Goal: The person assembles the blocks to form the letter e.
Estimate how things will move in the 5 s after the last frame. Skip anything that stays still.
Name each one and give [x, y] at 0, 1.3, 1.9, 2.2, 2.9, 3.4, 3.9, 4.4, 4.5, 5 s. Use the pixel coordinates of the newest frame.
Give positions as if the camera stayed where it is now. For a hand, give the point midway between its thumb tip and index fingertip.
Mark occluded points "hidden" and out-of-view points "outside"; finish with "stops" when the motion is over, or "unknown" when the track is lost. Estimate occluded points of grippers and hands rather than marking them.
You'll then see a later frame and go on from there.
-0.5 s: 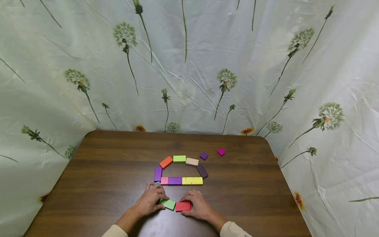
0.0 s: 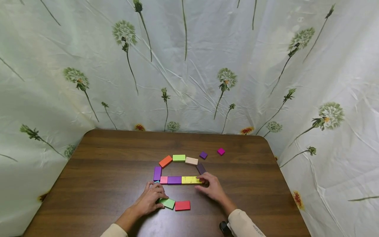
small magenta square block: [221, 151] [220, 152] [221, 154] [220, 161] [202, 192] [195, 200] [194, 204] stops
right hand: [193, 185] [217, 154] [218, 155] [217, 163] [198, 195] [193, 204] [191, 207] stops

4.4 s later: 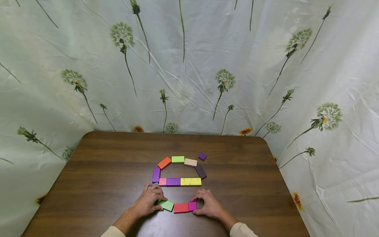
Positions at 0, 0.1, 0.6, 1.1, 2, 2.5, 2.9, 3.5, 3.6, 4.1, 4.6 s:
small purple square block: [203, 156] [203, 156] [203, 156] [203, 156] [202, 156] [211, 162] [208, 186] [202, 205] stops
right hand: [189, 209] [189, 210] [189, 209] [200, 182] [200, 158] [208, 165] [205, 188] [199, 208] stops

